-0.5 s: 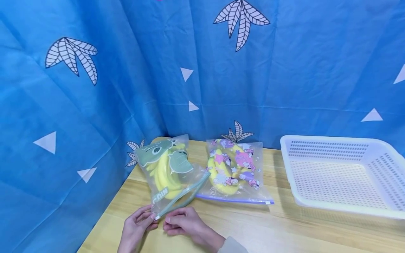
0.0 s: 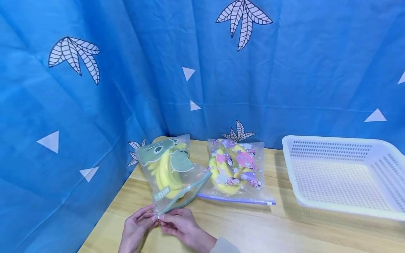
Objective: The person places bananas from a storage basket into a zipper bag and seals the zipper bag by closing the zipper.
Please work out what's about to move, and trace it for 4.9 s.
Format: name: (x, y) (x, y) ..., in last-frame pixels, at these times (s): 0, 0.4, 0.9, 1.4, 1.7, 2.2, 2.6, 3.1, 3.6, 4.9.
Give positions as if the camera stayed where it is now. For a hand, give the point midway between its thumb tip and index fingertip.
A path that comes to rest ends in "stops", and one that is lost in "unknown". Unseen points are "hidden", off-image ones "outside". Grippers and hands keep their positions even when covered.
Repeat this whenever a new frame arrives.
green cartoon zipper bag with bananas: (171, 173) (171, 172) (171, 173) (170, 174) (169, 174) (167, 173) (166, 173) (162, 173) (160, 173) hidden
left hand: (153, 213) (153, 213) (152, 213) (145, 214) (140, 213) (147, 206) (146, 205) (132, 205) (129, 203) unknown
right hand: (158, 218) (157, 216) (157, 215) (164, 209) (165, 207) (160, 206) (163, 205) (174, 203) (184, 203) unknown

